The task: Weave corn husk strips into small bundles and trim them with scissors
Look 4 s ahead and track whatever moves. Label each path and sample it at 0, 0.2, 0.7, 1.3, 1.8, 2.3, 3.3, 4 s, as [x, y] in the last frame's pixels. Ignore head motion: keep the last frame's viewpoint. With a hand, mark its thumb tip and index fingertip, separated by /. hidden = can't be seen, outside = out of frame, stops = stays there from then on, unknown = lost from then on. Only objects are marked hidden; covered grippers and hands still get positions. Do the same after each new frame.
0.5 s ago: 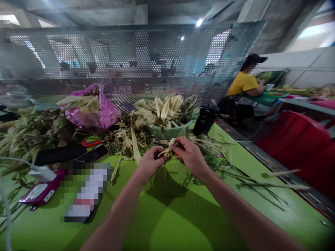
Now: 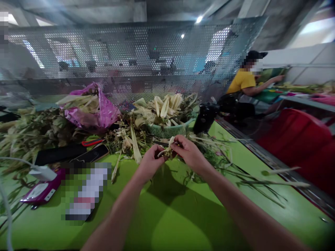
small knotted corn husk bundle: [168, 149] [168, 149] [169, 148] [167, 149] [164, 146] [164, 149] [163, 166] [157, 178]
left hand: [168, 157]/[164, 154] [168, 157]/[164, 155] [162, 147]/[165, 153] [161, 149]/[162, 148] [164, 151]/[162, 152] [166, 154]/[163, 154] [159, 168]/[159, 168] [153, 148]/[152, 151]
right hand: [170, 145]/[173, 146] [170, 145]/[173, 147] [171, 144]/[173, 145] [169, 147]/[171, 149] [166, 149]/[170, 151] [167, 150]/[168, 150] [186, 153]/[184, 152] [175, 155]/[171, 155]

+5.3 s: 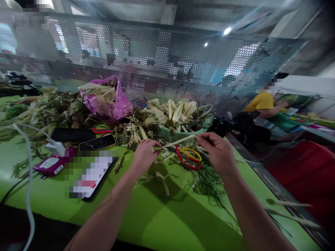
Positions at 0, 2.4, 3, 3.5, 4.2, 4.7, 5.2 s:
wide tapered corn husk: [143, 133] [145, 140] [153, 132] [158, 134] [167, 129] [165, 131] [170, 132]
thin pale husk strip: [177, 142] [178, 187] stops
left hand: [159, 150]/[161, 148] [156, 150]/[147, 149] [160, 147]/[159, 141] [162, 148]/[163, 145] [151, 140]/[146, 134] [169, 151]/[168, 147] [158, 146]/[159, 143]
right hand: [197, 138]/[196, 139] [215, 146]/[205, 149] [162, 146]/[164, 144] [165, 151]/[166, 147] [170, 146]/[172, 148] [169, 146]/[168, 152] [173, 143]/[172, 148]

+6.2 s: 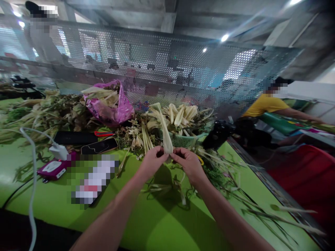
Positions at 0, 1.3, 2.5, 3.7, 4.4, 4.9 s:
wide tapered corn husk: [166, 136] [167, 138] [161, 138] [160, 135] [157, 138] [159, 136]
right hand: [171, 154]/[172, 155] [169, 154]/[172, 158] [169, 155]/[171, 149] [165, 157]/[169, 155] stops

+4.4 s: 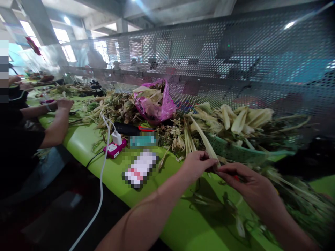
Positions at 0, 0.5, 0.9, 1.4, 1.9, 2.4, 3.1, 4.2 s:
wide tapered corn husk: [207, 144] [211, 143] [213, 147] stops
left hand: [221, 160]/[214, 164] [225, 166]/[218, 167] [229, 170]/[222, 169] [228, 169]/[220, 168] [229, 170]/[221, 168] [226, 170]/[218, 167] [229, 170]/[222, 170] [230, 173]/[224, 170]
right hand: [220, 174]/[218, 170] [221, 171]/[224, 168] [223, 173]/[226, 174] [227, 175]/[227, 173] [227, 172]/[227, 174] [225, 172]/[225, 174] [224, 173]/[228, 174] [229, 174]/[228, 172]

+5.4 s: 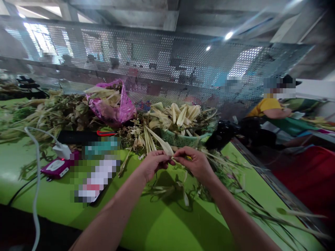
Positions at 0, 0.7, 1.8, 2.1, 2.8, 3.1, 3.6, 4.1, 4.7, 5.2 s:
wide tapered corn husk: [163, 143] [162, 143] [163, 138] [162, 142] [164, 141] [164, 139] [163, 140] [164, 142] [168, 138] [174, 140]

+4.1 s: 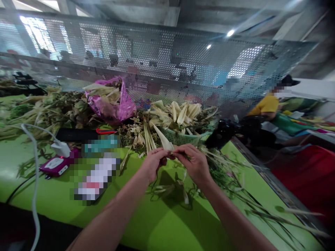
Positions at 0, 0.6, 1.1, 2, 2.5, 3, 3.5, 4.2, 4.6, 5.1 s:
wide tapered corn husk: [164, 140] [169, 136] [175, 138] [183, 145] [188, 146] [188, 146] [184, 148] [178, 149] [178, 149] [183, 141]
left hand: [170, 153]/[170, 156] [175, 154]/[176, 157] [174, 153]/[174, 155] [170, 152]/[169, 154] [169, 155]/[172, 156] [169, 156]/[172, 157] [171, 158]/[173, 161] [172, 157]/[175, 158] [172, 153]/[170, 156] [169, 148]/[166, 149]
right hand: [176, 153]/[175, 154] [177, 153]/[178, 152] [175, 153]/[177, 155] [187, 146]/[195, 142] [174, 153]/[174, 153] [174, 154]/[173, 154] [174, 153]/[174, 151] [176, 152]/[177, 155] [177, 152]/[175, 149] [168, 151]/[169, 151]

